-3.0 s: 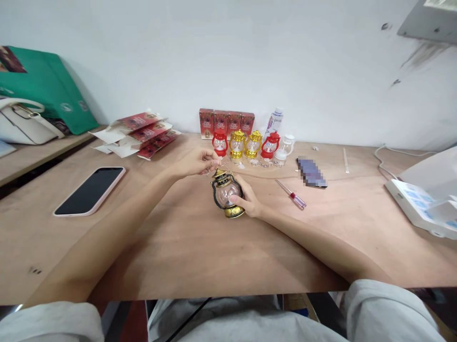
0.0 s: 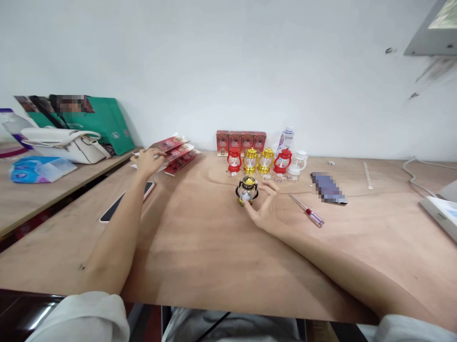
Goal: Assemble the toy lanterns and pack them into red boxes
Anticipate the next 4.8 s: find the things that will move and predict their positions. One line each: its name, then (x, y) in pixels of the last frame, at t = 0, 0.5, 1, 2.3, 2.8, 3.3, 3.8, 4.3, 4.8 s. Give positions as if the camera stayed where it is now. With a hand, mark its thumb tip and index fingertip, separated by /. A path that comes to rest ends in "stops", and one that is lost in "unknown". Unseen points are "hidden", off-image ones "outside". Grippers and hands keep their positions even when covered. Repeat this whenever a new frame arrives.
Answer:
black and gold toy lantern: (247, 191) (253, 187) (260, 185) stops
red cardboard lantern box: (166, 145) (187, 159) (216, 177) (221, 203) (220, 202) (218, 202) (218, 203) (223, 200) (224, 200)
right hand: (246, 201)/(258, 188) (246, 193)/(258, 181) (248, 200)/(265, 182) (233, 229)/(237, 226) (238, 226)/(228, 221) (243, 211)/(239, 200) (250, 207)/(242, 194) (243, 213)/(242, 208) (241, 213)/(236, 206)

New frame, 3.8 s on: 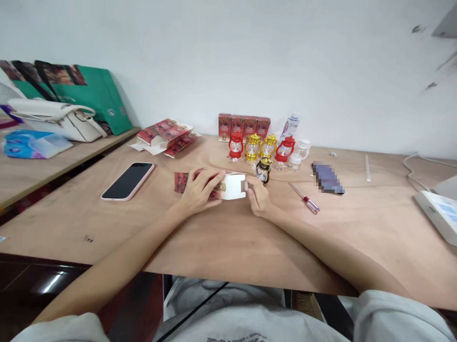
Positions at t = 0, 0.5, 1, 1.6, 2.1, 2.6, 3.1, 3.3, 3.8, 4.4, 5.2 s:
left hand: (221, 194)/(225, 172) (216, 186)/(219, 166) (224, 193)/(217, 161) (222, 202)/(230, 177) (221, 196)/(228, 176) (224, 190)/(215, 175) (234, 206)/(229, 172) (233, 198)/(227, 167) (223, 193)/(226, 171) (215, 184)/(226, 175) (229, 198)/(228, 185)
right hand: (250, 191)/(242, 179) (242, 197)/(242, 192) (240, 197)/(235, 190) (243, 196)/(233, 190) (234, 207)/(239, 179) (240, 201)/(239, 175) (241, 191)/(245, 175) (239, 194)/(242, 180) (237, 200)/(226, 199) (235, 202)/(234, 183) (239, 188)/(241, 184)

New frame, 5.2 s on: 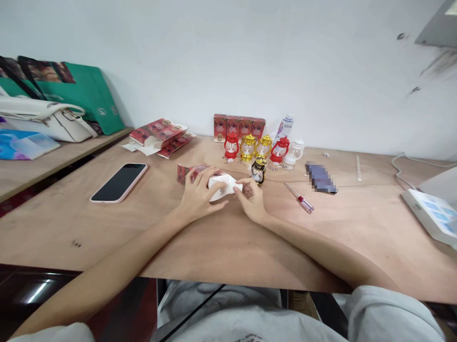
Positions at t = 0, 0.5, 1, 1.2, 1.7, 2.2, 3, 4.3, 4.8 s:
red cardboard lantern box: (214, 183) (206, 176) (209, 174) (216, 176) (221, 179) stops
left hand: (225, 199)/(224, 186) (213, 190)/(219, 188) (218, 197)/(224, 185) (218, 197)/(224, 187) (219, 197)/(227, 183) (217, 200)/(231, 185) (220, 198)/(230, 189) (216, 202)/(231, 190) (210, 180)/(203, 173)
right hand: (235, 189)/(236, 185) (231, 203)/(222, 201) (228, 198)/(224, 183) (225, 200)/(223, 186) (221, 203)/(223, 195) (227, 199)/(231, 198) (230, 200)/(233, 199) (227, 196)/(227, 189) (234, 185)/(230, 176)

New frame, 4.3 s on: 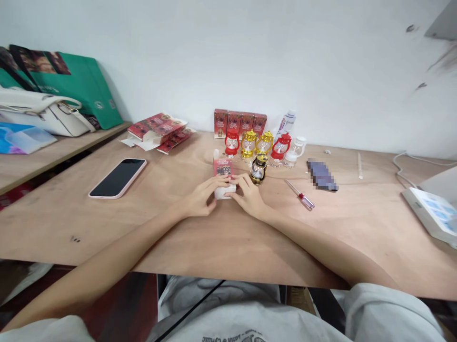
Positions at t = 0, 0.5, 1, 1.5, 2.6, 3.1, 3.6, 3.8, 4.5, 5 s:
black and gold toy lantern: (258, 169) (258, 169) (258, 169) (259, 168) (236, 195) (252, 175) (264, 156) (257, 160) (246, 166) (245, 174)
red cardboard lantern box: (224, 177) (222, 177) (212, 179) (211, 170) (215, 171) (221, 177) (228, 184) (229, 186) stops
left hand: (216, 199)/(232, 187) (210, 176)/(203, 169) (213, 176)/(207, 171) (215, 184)/(197, 157) (226, 189)/(216, 168) unknown
right hand: (227, 193)/(228, 185) (234, 182)/(231, 173) (224, 201)/(215, 184) (256, 170)/(274, 156) (239, 192)/(232, 188) (273, 166)/(237, 171) (249, 163)/(268, 139) (237, 174)/(256, 146) (235, 187)/(244, 142) (237, 197)/(248, 158)

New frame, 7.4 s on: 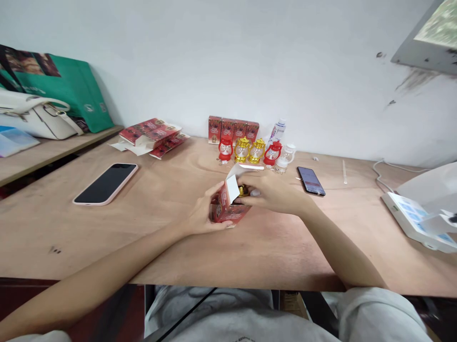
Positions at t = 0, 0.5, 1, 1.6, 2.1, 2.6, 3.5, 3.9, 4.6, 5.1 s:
black and gold toy lantern: (243, 192) (238, 200) (238, 198) hidden hidden hidden hidden hidden hidden hidden
red cardboard lantern box: (228, 201) (230, 203) (230, 203) (228, 203) (224, 207) (219, 192) (201, 155) (196, 136) (203, 129) (202, 127)
right hand: (239, 199)/(234, 193) (241, 194)/(239, 204) (254, 170)/(249, 169) (231, 192)/(220, 170) (230, 199)/(208, 185) (219, 201)/(220, 170) (220, 206)/(215, 194) (220, 206)/(214, 196) (217, 205)/(212, 196) (215, 205)/(211, 194)

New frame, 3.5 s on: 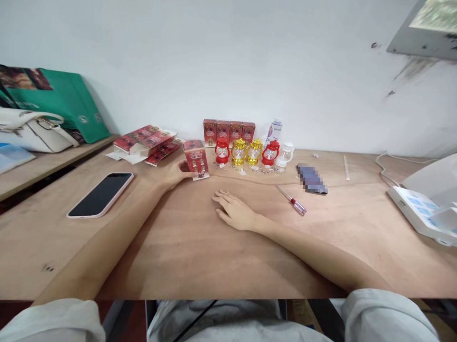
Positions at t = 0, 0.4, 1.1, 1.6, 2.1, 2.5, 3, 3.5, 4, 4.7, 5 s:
red cardboard lantern box: (196, 160) (192, 141) (198, 133) stops
red toy lantern: (222, 151) (222, 151) (222, 151) (222, 151) (222, 151) (222, 152) (202, 166) (196, 173) (205, 178) (215, 186) (214, 187)
left hand: (200, 173)/(197, 161) (199, 154)/(185, 148) (196, 151)/(191, 144) (204, 152)/(200, 146) (206, 153)/(207, 149) (210, 164)/(209, 158) (207, 176)/(209, 168) (209, 179)/(199, 164) (209, 184)/(206, 173) (211, 193)/(215, 173) (213, 194)/(215, 170)
right hand: (218, 210)/(213, 198) (219, 211)/(213, 201) (215, 210)/(211, 200) (214, 211)/(210, 199) (219, 169)/(212, 158) (219, 151)/(215, 142) (209, 171)/(217, 174) (220, 169)/(216, 165) (223, 179)/(221, 180) (226, 185)/(224, 188) (226, 186)/(226, 187)

